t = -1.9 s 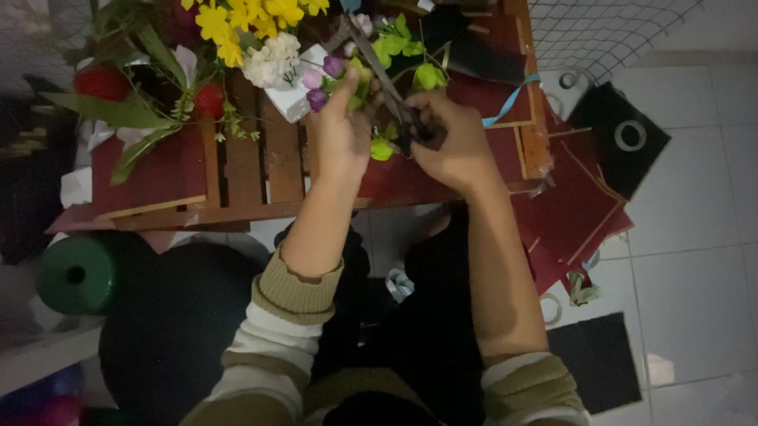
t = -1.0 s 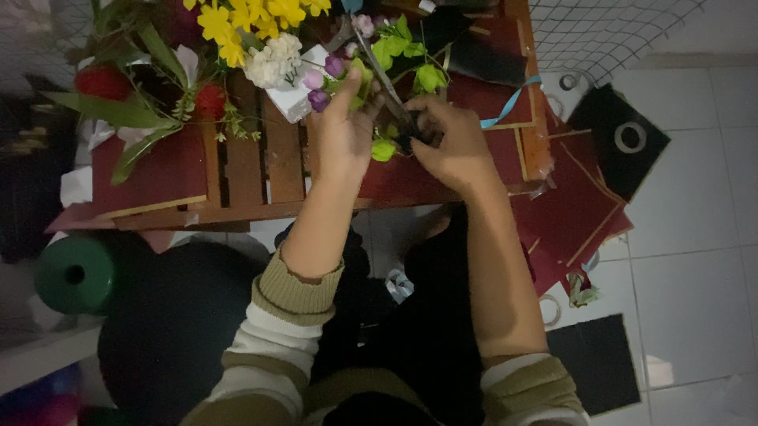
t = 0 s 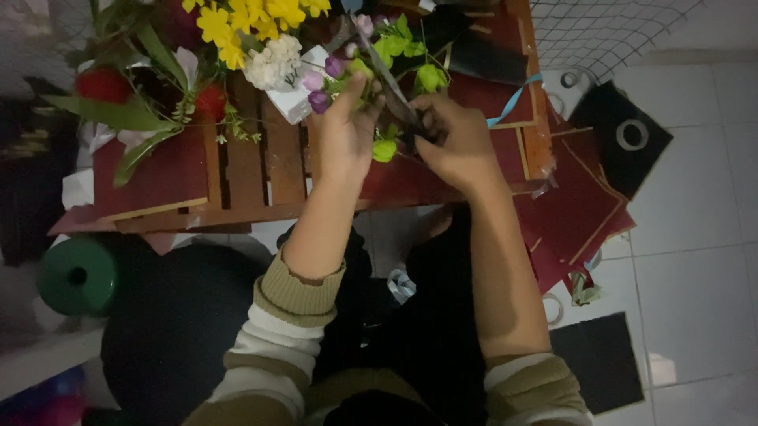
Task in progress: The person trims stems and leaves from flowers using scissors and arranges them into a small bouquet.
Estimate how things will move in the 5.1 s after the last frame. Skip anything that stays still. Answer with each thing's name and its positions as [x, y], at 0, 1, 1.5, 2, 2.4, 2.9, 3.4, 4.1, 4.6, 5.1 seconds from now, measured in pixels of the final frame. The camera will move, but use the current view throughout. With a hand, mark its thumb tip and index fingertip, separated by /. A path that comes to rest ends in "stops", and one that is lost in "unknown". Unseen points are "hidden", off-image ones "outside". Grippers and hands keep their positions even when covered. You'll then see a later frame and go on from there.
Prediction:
metal scissors with black handles: [396, 95] [417, 116] [411, 78] [403, 90] [400, 102] [410, 99] [408, 102] [410, 105] stops
purple flower sprig with green leaves: [339, 83] [368, 88] [353, 89] [339, 91] [332, 85] stops
left hand: [358, 80]/[359, 73] [397, 102]/[392, 98] [376, 86]/[363, 83] [351, 98]/[345, 87] [349, 83]/[354, 70] [349, 81]/[353, 77] [353, 86]/[353, 72] [349, 83]/[350, 70] stops
right hand: [422, 143]/[413, 111] [420, 147]/[422, 126] [427, 122]/[430, 91] [423, 144]/[432, 96] [430, 156]/[433, 104] [439, 147]/[444, 98] [441, 149]/[443, 100] [447, 150]/[443, 107] [449, 149]/[446, 110] [452, 151]/[450, 98]

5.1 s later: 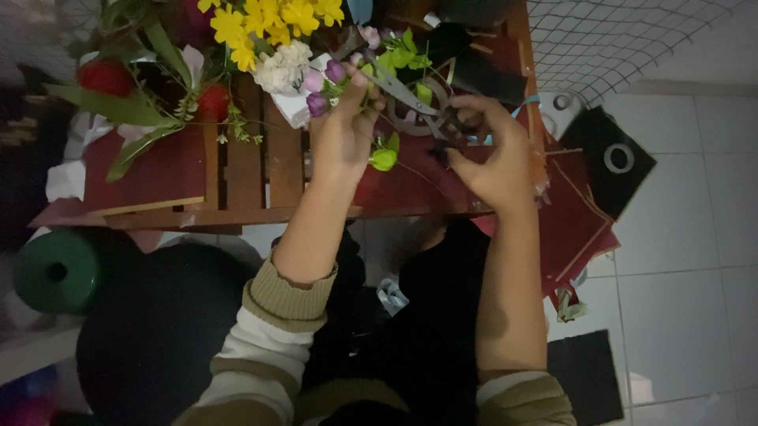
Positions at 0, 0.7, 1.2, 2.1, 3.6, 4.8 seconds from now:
metal scissors with black handles: [419, 108] [413, 108] [415, 108] [414, 102] [405, 105] [389, 113]
left hand: [357, 79]/[357, 69] [368, 94]/[372, 79] [366, 93]/[361, 72] [362, 85]/[361, 68] [364, 83]/[350, 68] [360, 88]/[346, 70]
right hand: [453, 155]/[454, 104] [440, 152]/[440, 97] [448, 150]/[439, 98] [445, 149]/[439, 95] [424, 158]/[406, 126] [399, 165]/[392, 143]

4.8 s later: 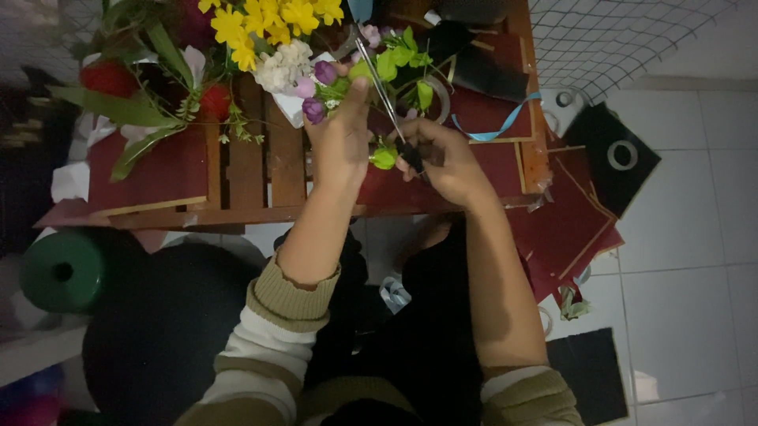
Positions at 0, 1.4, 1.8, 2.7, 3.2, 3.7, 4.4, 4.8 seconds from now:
metal scissors with black handles: [390, 111] [389, 115] [388, 112] [385, 114] [385, 113] [384, 110] [456, 78] [465, 82]
purple flower sprig with green leaves: [335, 89] [334, 90] [333, 89] [334, 92] [333, 91] [335, 90] [354, 82] [377, 73]
left hand: [361, 86]/[347, 68] [358, 87]/[341, 71] [359, 86]/[346, 72] [359, 90]/[344, 73] [358, 89]/[343, 72] [361, 89]/[342, 68] [372, 95]/[363, 64] [376, 104]/[380, 53]
right hand: [400, 163]/[393, 141] [405, 167]/[396, 139] [394, 164]/[391, 139] [393, 167]/[392, 137] [397, 166]/[393, 134] [390, 168]/[392, 136] [451, 113]/[459, 104] [467, 117]/[471, 113]

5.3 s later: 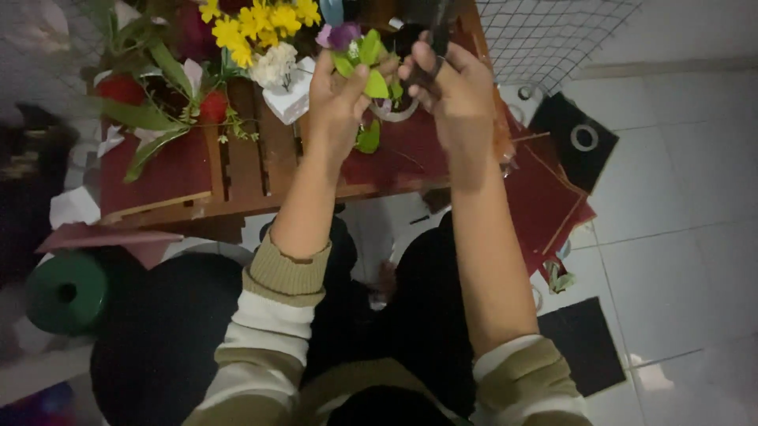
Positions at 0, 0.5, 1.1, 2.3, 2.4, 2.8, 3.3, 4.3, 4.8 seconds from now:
metal scissors with black handles: [437, 35] [441, 32] [426, 61] [399, 77] [400, 77] [401, 76] [404, 77] stops
purple flower sprig with green leaves: [358, 57] [368, 19] [373, 43] [358, 36] [359, 37] stops
left hand: [366, 71]/[358, 44] [374, 41]/[363, 7] [368, 60]/[368, 39] [364, 60]/[354, 37] [366, 60]/[358, 41] stops
right hand: [423, 51]/[420, 40] [415, 61]/[434, 40] [403, 103]/[414, 79] [385, 122]/[397, 99] [383, 120]/[403, 105] [385, 120]/[401, 104] [385, 117]/[400, 96] [386, 118]/[402, 100] [388, 115]/[410, 103]

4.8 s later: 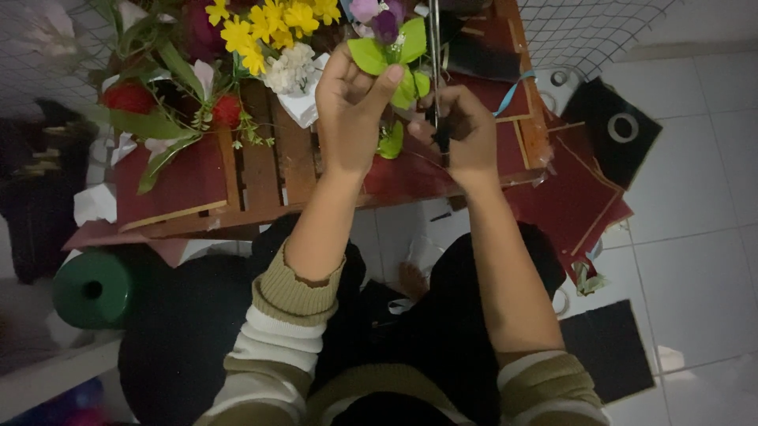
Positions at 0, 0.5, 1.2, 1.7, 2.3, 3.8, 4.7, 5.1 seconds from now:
right hand: [413, 129]/[439, 116] [411, 131]/[436, 114] [410, 132]/[428, 109] [409, 132]/[428, 110] [417, 125]/[429, 102] [408, 130]/[424, 111] stops

